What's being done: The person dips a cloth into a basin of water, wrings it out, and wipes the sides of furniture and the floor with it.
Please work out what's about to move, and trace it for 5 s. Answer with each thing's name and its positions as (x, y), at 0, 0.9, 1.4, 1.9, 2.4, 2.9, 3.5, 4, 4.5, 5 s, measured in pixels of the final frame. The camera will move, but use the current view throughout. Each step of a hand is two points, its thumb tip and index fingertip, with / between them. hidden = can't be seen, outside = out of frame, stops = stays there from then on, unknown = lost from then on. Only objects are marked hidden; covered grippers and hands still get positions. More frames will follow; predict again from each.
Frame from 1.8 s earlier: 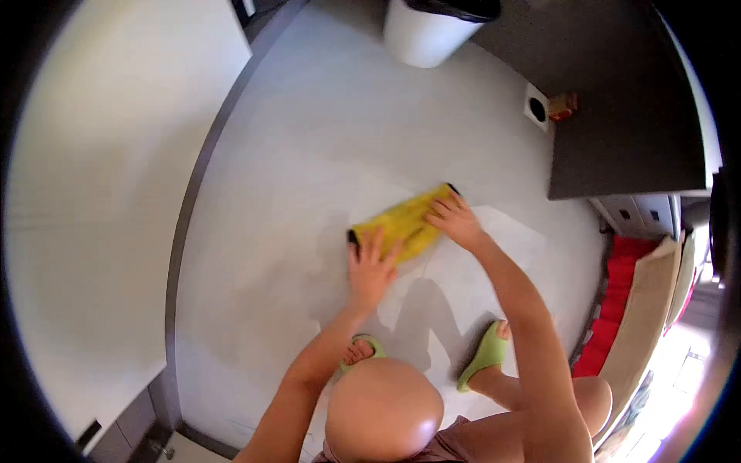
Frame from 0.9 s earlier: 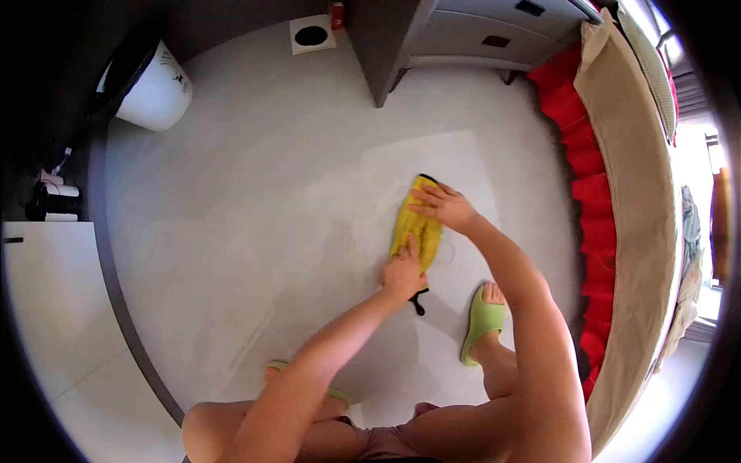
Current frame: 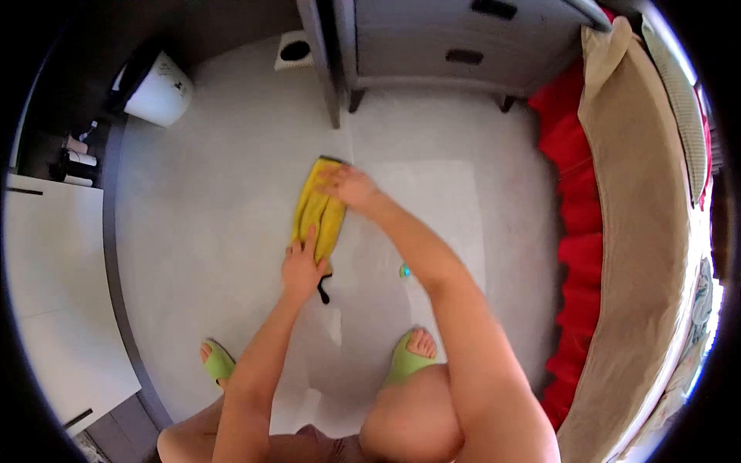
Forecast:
yellow cloth with black trim: (320, 213) (352, 236) (352, 236) (352, 236) (352, 236) (352, 236) (340, 203) (320, 134) (312, 86) outside
left hand: (322, 258)/(311, 223) (370, 249)/(368, 243) (154, 180)/(147, 169) (129, 195)/(127, 185) (148, 192)/(152, 183) (280, 254)/(289, 237) (337, 211)/(340, 178) (298, 110)/(294, 106) (287, 70)/(279, 58) outside
right hand: (335, 193)/(316, 186) (374, 255)/(376, 248) (153, 177)/(167, 172) (128, 88)/(130, 84) (139, 146)/(129, 131) (384, 204)/(383, 193) (378, 193)/(379, 173) (328, 124)/(332, 115) (309, 59)/(333, 6) (305, 5)/outside

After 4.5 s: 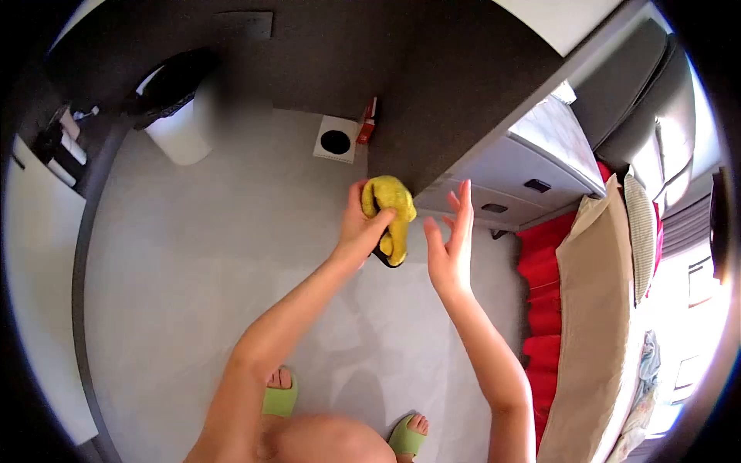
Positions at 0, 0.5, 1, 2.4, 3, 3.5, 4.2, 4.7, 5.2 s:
yellow cloth with black trim: (390, 215) (472, 101) (374, 215) (410, 91) (414, 106) (358, 231) (407, 306) (358, 281) (344, 293)
left hand: (392, 206)/(374, 180) (482, 98)/(454, 48) (371, 202)/(363, 191) (411, 78)/(398, 63) (414, 90)/(403, 73) (363, 217)/(351, 205) (431, 298)/(417, 286) (357, 326)/(367, 293) (349, 328)/(342, 298)
right hand: (433, 217)/(468, 180) (457, 176)/(462, 158) (450, 198)/(471, 158) (439, 177)/(462, 156) (441, 177)/(466, 154) (437, 179)/(461, 159) (424, 317)/(429, 295) (403, 275)/(396, 265) (343, 287)/(342, 264)

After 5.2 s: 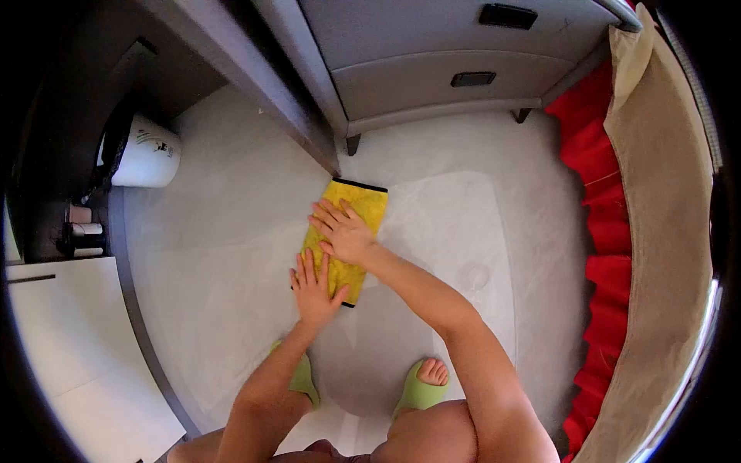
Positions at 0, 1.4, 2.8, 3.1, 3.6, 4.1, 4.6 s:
yellow cloth with black trim: (346, 240) (394, 184) (521, 190) (537, 155) (548, 246) (516, 188) (530, 213)
left hand: (345, 282)/(324, 252) (421, 243)/(408, 212) (503, 256)/(505, 223) (527, 204)/(527, 177) (519, 268)/(528, 252) (488, 282)/(500, 228) (501, 265)/(516, 231)
right hand: (322, 240)/(312, 215) (372, 164)/(362, 140) (497, 176)/(519, 160) (519, 138)/(532, 125) (549, 225)/(572, 226) (486, 184)/(501, 157) (525, 188)/(549, 175)

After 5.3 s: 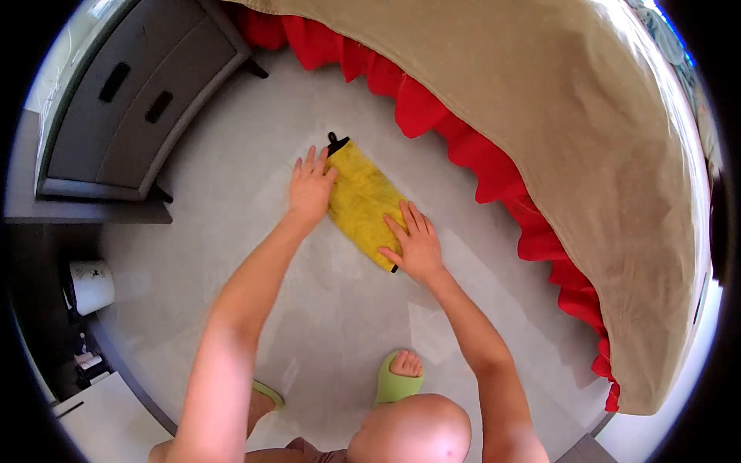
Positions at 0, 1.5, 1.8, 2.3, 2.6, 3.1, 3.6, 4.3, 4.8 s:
yellow cloth with black trim: (362, 205) (411, 198) (413, 204) (384, 158) (285, 145) (322, 232) (232, 192) (380, 228) (321, 288)
left hand: (322, 182)/(330, 168) (373, 191)/(371, 173) (396, 169)/(399, 138) (395, 161)/(409, 139) (280, 138)/(281, 119) (329, 238)/(316, 211) (231, 177)/(215, 159) (386, 238)/(368, 211) (326, 286)/(315, 254)
right hand: (382, 245)/(388, 213) (441, 223)/(446, 198) (438, 234)/(441, 211) (363, 194)/(388, 163) (291, 173)/(294, 138) (354, 276)/(338, 248) (248, 218)/(235, 192) (418, 264)/(400, 238) (345, 329)/(335, 296)

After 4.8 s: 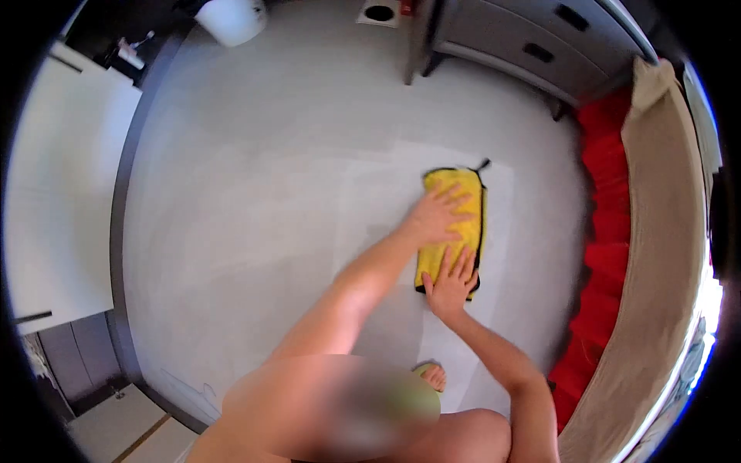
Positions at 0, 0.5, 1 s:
yellow cloth with black trim: (450, 233) (235, 260) (286, 242)
left hand: (459, 236)/(473, 213) (235, 261)/(223, 239) (303, 238)/(295, 209)
right hand: (426, 272)/(451, 246) (251, 299)/(242, 268) (298, 291)/(294, 264)

